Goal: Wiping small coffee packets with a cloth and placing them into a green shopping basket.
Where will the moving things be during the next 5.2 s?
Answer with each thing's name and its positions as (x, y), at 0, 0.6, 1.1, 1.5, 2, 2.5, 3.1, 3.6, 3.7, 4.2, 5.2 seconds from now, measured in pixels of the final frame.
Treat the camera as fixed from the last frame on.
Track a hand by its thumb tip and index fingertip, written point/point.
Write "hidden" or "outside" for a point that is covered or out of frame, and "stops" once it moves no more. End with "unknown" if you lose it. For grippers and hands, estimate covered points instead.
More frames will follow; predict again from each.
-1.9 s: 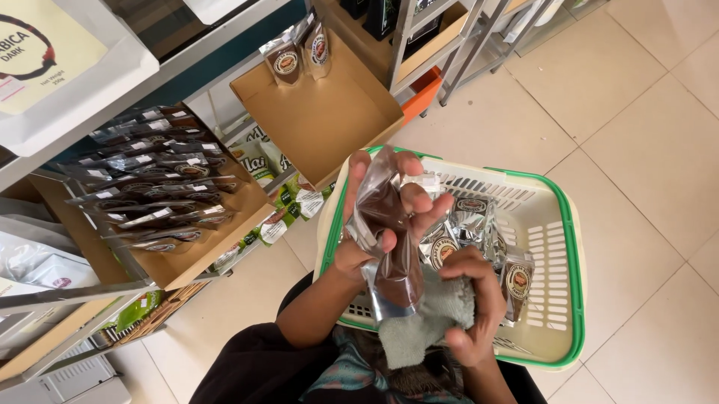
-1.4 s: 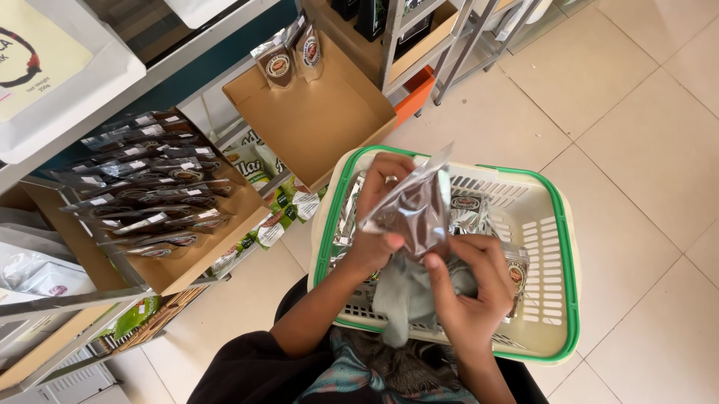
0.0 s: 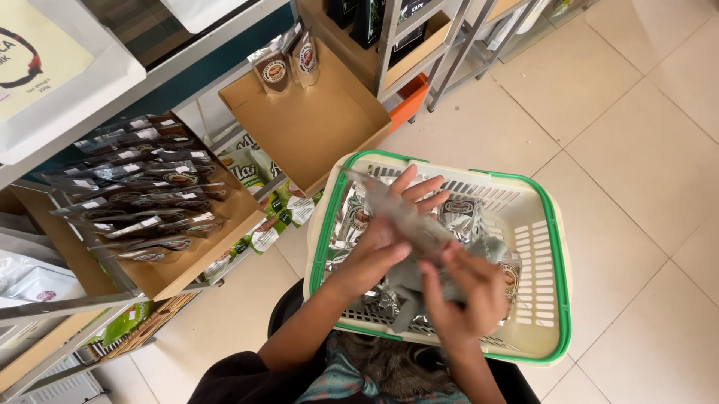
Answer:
grey-green cloth: (438, 283) (445, 299) (455, 298) (453, 298) (454, 298) (454, 298) (454, 293) (456, 265) (458, 270) (455, 276) (495, 264)
small silver coffee packet: (402, 218) (375, 222) (380, 220) (389, 220) (396, 226) (393, 224) (412, 237) (374, 265) stops
small silver coffee packet: (271, 70) (271, 70) (271, 70) (271, 70) (271, 70) (271, 70) (271, 70) (271, 70) (271, 70) (254, 81) (436, 254)
left hand: (409, 236)/(415, 175) (328, 218)/(422, 184) (311, 222)/(432, 192) (330, 214)/(439, 194) (342, 222)/(446, 201) (338, 217)/(443, 197) (416, 267)/(406, 183) (279, 89)/(252, 70) (269, 84)/(240, 71) (240, 73)/(243, 80) (410, 227)/(409, 222)
right hand: (423, 262)/(443, 256) (464, 300)/(478, 284) (485, 285)/(495, 278) (481, 282)/(491, 275) (480, 282)/(490, 274) (479, 282)/(489, 276) (483, 278)/(492, 273) (482, 251)/(490, 245) (482, 254)/(488, 246) (481, 262)/(485, 255) (505, 270)/(532, 229)

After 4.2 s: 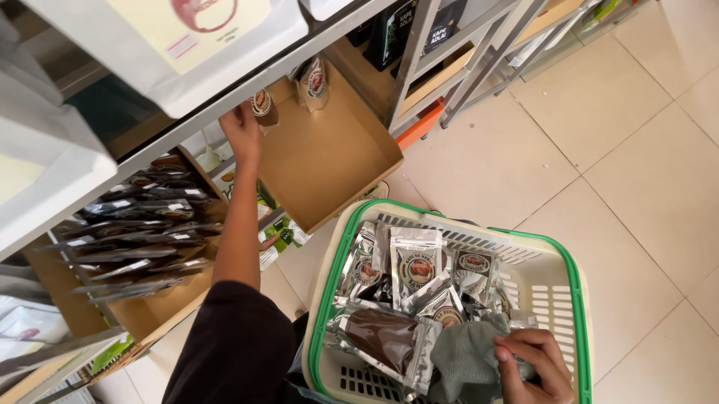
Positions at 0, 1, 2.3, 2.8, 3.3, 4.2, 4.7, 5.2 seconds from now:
grey-green cloth: (467, 359) outside (435, 397) outside outside (497, 395) (585, 376) (551, 348)
small silver coffee packet: (263, 108) (452, 375) (418, 340) (390, 271) (398, 285) (378, 270) (391, 270) (391, 270)
left hand: (249, 99)/(251, 105) (426, 358)/(424, 346) (419, 312)/(456, 307) (348, 248)/(365, 240) (356, 280)/(359, 277) (341, 254)/(344, 265) (345, 204)/(334, 182) (307, 113)/(307, 101)
right hand: (497, 347)/(503, 341) outside/(574, 378) (437, 380)/(438, 352) (442, 380)/(437, 355) (487, 395)/(496, 370) outside/(547, 389) outside/(662, 400) (603, 376)/(605, 353)

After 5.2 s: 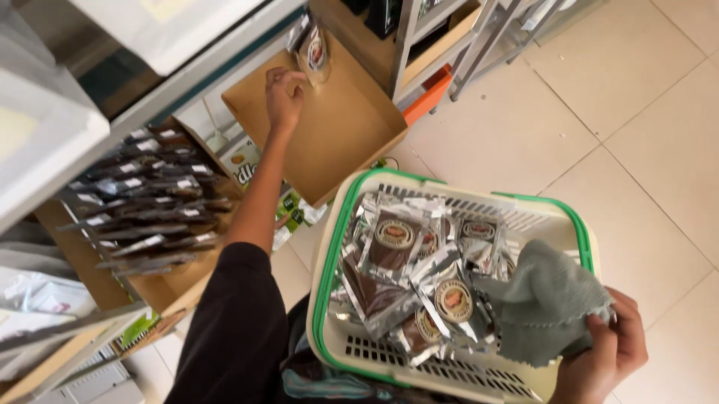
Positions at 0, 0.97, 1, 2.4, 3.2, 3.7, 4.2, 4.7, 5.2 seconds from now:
grey-green cloth: (545, 301) (536, 296) (539, 299) (365, 400) outside (485, 325) (525, 281) (532, 282) (514, 274)
small silver coffee packet: (315, 54) (339, 94) (342, 101) (380, 285) (399, 356) (408, 295) (381, 299) stops
small silver coffee packet: hidden (299, 41) (299, 41) (299, 41) (299, 41) (299, 41) (299, 41) (302, 67) (318, 131)
left hand: (300, 87)/(299, 75) (337, 124)/(317, 79) (340, 133)/(318, 85) (319, 311)/(449, 256) (386, 377)/(442, 287) (414, 334)/(414, 238) (338, 115)/(324, 101) (303, 73)/(301, 58) (333, 145)/(326, 126)
right hand: (596, 324)/(598, 302) (573, 311)/(576, 287) (576, 314)/(579, 289) (363, 387)/(354, 386) (449, 373)/(468, 373) (529, 299)/(526, 276) (567, 270)/(575, 262) (549, 279)/(540, 267) (529, 308)/(532, 289)

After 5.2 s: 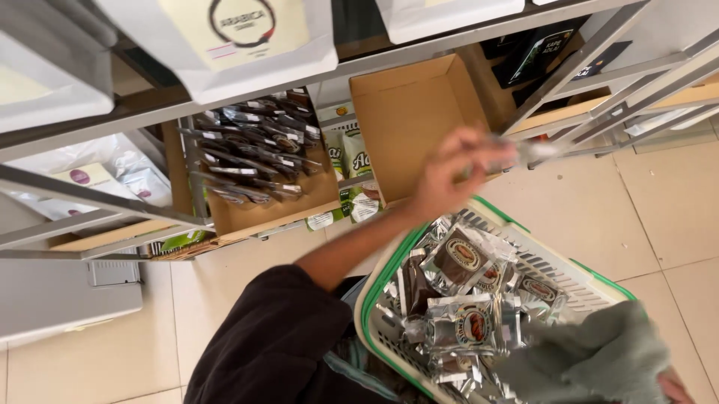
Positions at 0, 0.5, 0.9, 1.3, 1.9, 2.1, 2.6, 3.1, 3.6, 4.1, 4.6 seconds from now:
grey-green cloth: (590, 359) outside outside outside outside outside outside stops
small silver coffee packet: (511, 153) (569, 362) (561, 378) outside (423, 331) (490, 332) (499, 312) (514, 338) (514, 340) (509, 373) (508, 386)
left hand: (487, 168)/(507, 150) (535, 371)/(573, 388) (510, 368)/(538, 346) outside/(517, 345) (356, 275)/(481, 267) (476, 368)/(497, 267) (516, 340)/(490, 247) (517, 360)/(508, 274) (519, 366)/(499, 283) (517, 355)/(521, 340) (504, 345)/(509, 344)
right hand: (577, 399)/(590, 382) (568, 383)/(603, 394) outside (479, 400)/(521, 374) (474, 394)/(471, 373) outside/(558, 385) (545, 387)/(562, 366) (525, 359)/(543, 354) (539, 346)/(550, 349) (550, 356)/(557, 354) (522, 383)/(544, 374)

